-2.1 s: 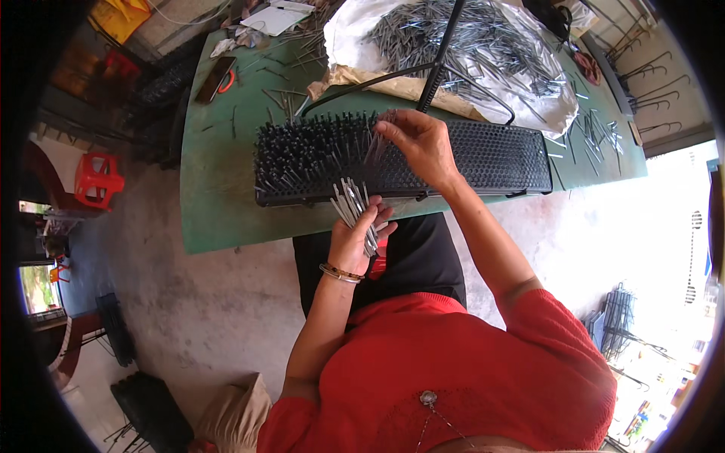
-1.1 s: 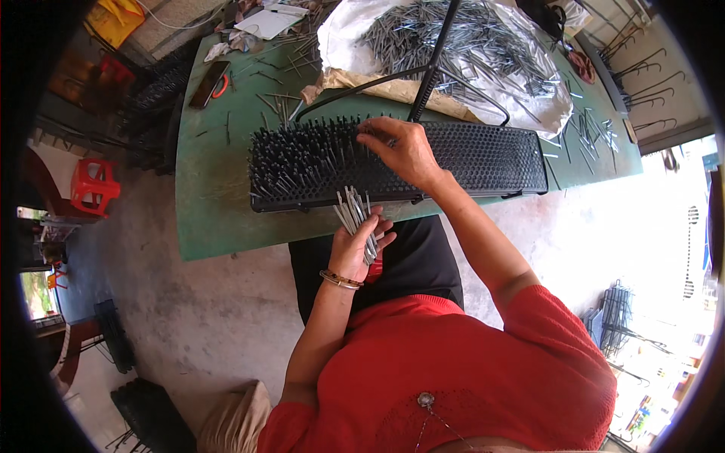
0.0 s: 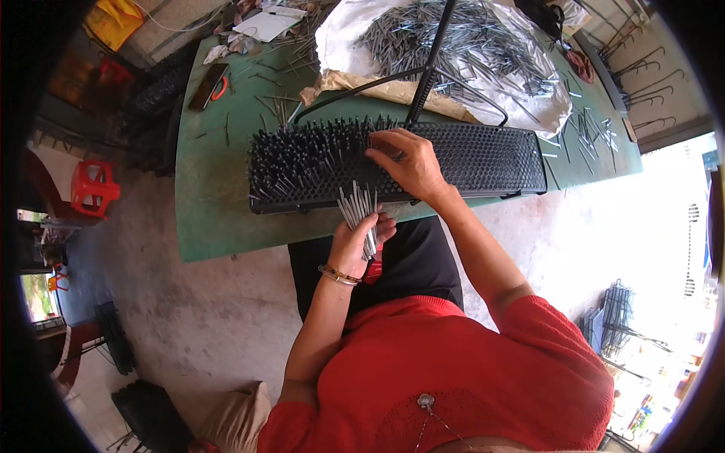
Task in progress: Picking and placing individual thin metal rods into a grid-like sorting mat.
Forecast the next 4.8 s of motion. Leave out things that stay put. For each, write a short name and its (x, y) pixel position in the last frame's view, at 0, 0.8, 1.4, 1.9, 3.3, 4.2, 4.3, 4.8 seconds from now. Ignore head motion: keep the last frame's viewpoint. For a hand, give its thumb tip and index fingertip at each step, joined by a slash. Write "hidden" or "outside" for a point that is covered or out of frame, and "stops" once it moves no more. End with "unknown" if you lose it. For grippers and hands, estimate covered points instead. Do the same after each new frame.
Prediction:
bundle of thin metal rods: (361, 214) (369, 210) (372, 217) (373, 219) (357, 226) (340, 221) (334, 221) (342, 227)
left hand: (373, 215)/(381, 208) (382, 209)/(391, 204) (384, 216)/(392, 209) (385, 219)/(394, 211) (370, 222)/(380, 214) (354, 212)/(357, 216) (349, 214)/(354, 216) (356, 222)/(362, 221)
right hand: (374, 151)/(377, 140) (398, 152)/(398, 152) (373, 134)/(376, 122) (373, 147)/(363, 131) (363, 140)/(366, 128) (358, 176)/(360, 171) (366, 155)/(368, 149) (360, 135)/(362, 124)

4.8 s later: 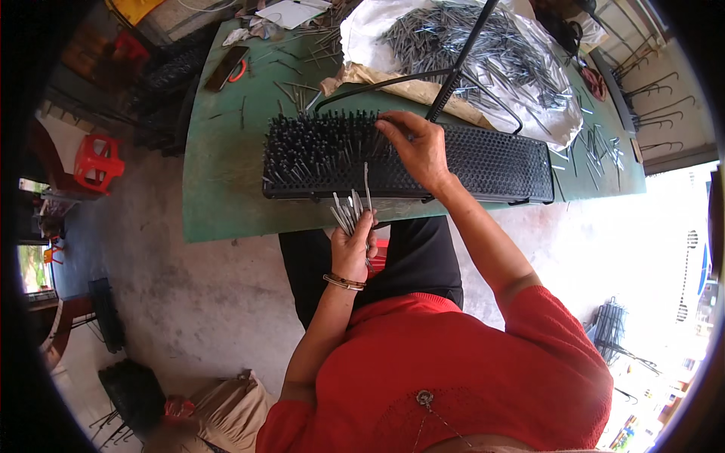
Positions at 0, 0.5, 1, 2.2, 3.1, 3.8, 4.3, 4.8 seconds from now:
left hand: (368, 215)/(373, 214) (376, 217)/(381, 218) (376, 217)/(381, 218) (381, 216)/(385, 219) (376, 214)/(384, 208) (376, 208)/(387, 206) (376, 219)/(387, 216) (356, 216)/(371, 211)
right hand: (382, 128)/(384, 118) (381, 135)/(382, 123) (379, 140)/(378, 129) (372, 148)/(366, 132) (386, 137)/(379, 120) (371, 173)/(378, 152) (374, 139)/(376, 118) (359, 149)/(354, 130)

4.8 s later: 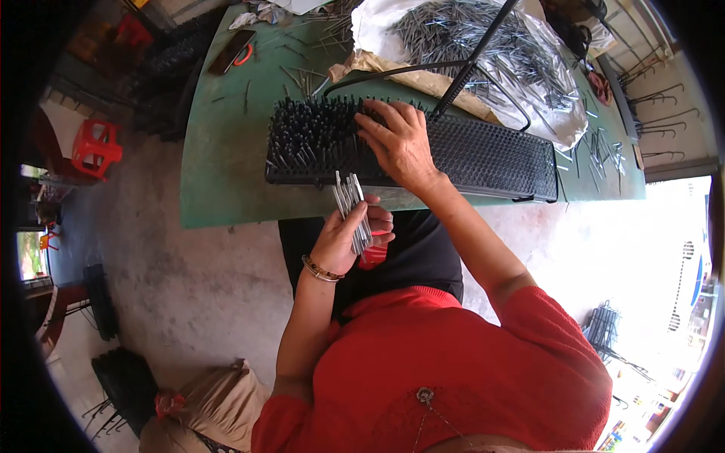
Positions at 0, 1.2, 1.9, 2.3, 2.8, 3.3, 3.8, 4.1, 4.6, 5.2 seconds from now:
bundle of thin metal rods: (353, 211) (363, 208) (369, 207) (370, 207) (371, 208) (369, 208) (364, 206) (364, 205) (359, 212) (360, 214)
left hand: (362, 204)/(377, 200) (377, 207)/(386, 201) (380, 204)/(393, 195) (382, 205)/(394, 195) (383, 205)/(396, 198) (379, 205)/(392, 197) (374, 200)/(389, 192) (374, 200)/(388, 192) (372, 206)/(386, 200) (373, 205)/(387, 201)
right hand: (368, 136)/(364, 117) (383, 125)/(384, 113) (386, 122)/(385, 108) (388, 127)/(389, 114) (385, 134)/(386, 123) (380, 139)/(378, 121) (378, 156)/(376, 145) (373, 168)/(375, 171) (376, 125)/(378, 116) (372, 136)/(372, 124)

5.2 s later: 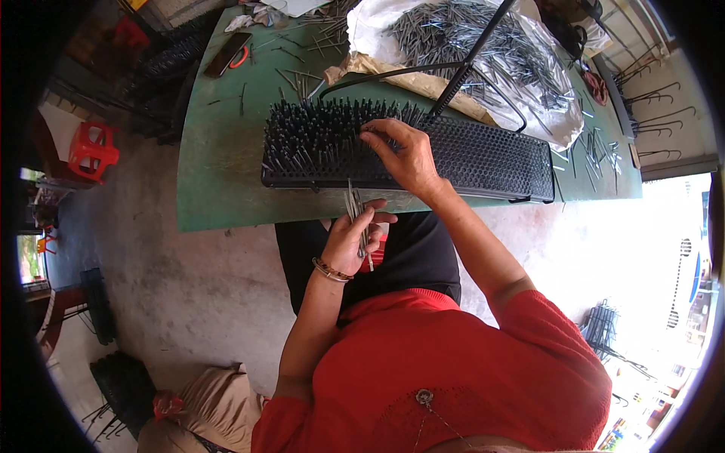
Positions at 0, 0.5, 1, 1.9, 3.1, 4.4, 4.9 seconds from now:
bundle of thin metal rods: (357, 216) (368, 220) (363, 221) (347, 224) (352, 224) (341, 223) (348, 224)
left hand: (369, 208)/(383, 204) (379, 212)/(394, 206) (375, 219)/(393, 214) (354, 217)/(371, 211) (360, 219)/(377, 213) (346, 219)/(363, 218) (355, 226)/(371, 224)
right hand: (368, 139)/(368, 126) (369, 149)/(362, 129) (357, 194)/(358, 201) (364, 126)/(366, 119) (352, 144)/(348, 125) (354, 143)/(348, 124) (345, 150)/(336, 136)

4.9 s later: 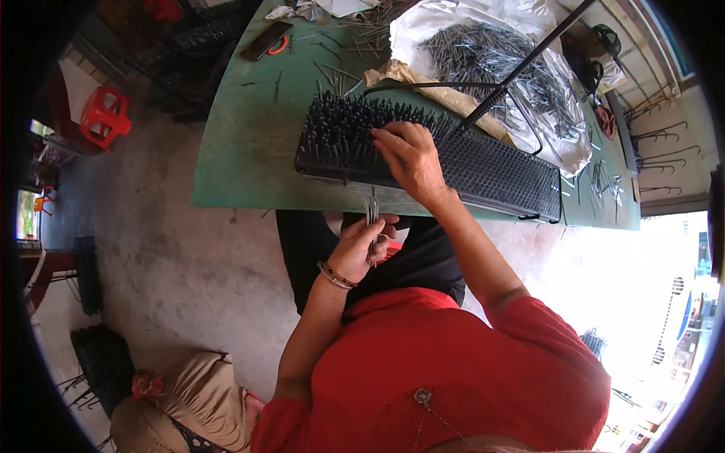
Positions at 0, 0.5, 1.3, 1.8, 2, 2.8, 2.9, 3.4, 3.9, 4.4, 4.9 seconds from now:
bundle of thin metal rods: (373, 219) (373, 215) (359, 217) (363, 220) (363, 221) (362, 221) (362, 222) (351, 220) (315, 157) (316, 160) (367, 222)
left hand: (380, 221)/(394, 222) (380, 215)/(397, 214) (363, 215)/(379, 211) (367, 218)/(383, 217) (367, 218)/(383, 216) (367, 218)/(381, 216) (366, 218)/(380, 217) (357, 211)/(369, 206) (335, 149)/(330, 143) (335, 158)/(329, 148) (371, 219)/(388, 227)
right hand: (382, 147)/(377, 132) (388, 175)/(388, 167) (378, 139)/(377, 132) (362, 137)/(366, 125) (357, 145)/(361, 133) (353, 150)/(350, 131) (354, 152)/(348, 128) (359, 153)/(354, 126) (360, 159)/(354, 143) (380, 158)/(379, 145) (369, 209)/(366, 214)

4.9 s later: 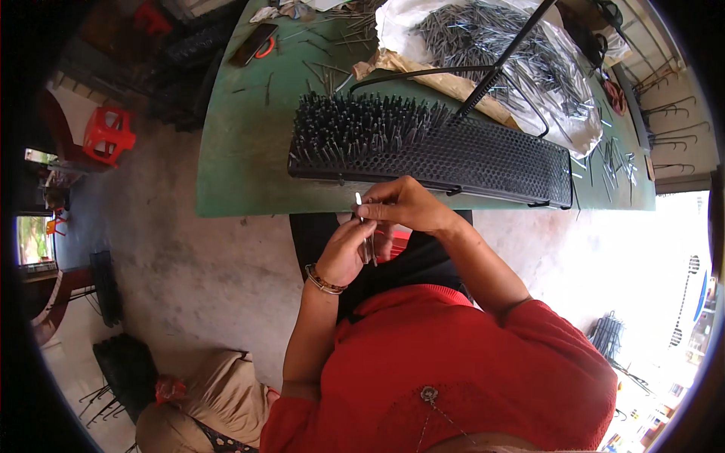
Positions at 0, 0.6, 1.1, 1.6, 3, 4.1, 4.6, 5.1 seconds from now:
bundle of thin metal rods: (365, 224) (365, 140) hidden hidden hidden hidden hidden hidden
handful of thin metal rods: hidden hidden hidden hidden hidden (424, 50) (414, 27) (430, 43)
left hand: (369, 221)/(387, 227) (371, 223)/(379, 210) (372, 228)/(379, 217) (373, 234)/(379, 222) (481, 83)/(436, 65) (431, 66)/(417, 59) (430, 41)/(425, 37) (444, 56)/(441, 47)
right hand: (364, 212)/(363, 216) (367, 140)/(368, 125) (363, 152)/(360, 136) (361, 161)/(352, 142) (526, 177)/(532, 168) stops

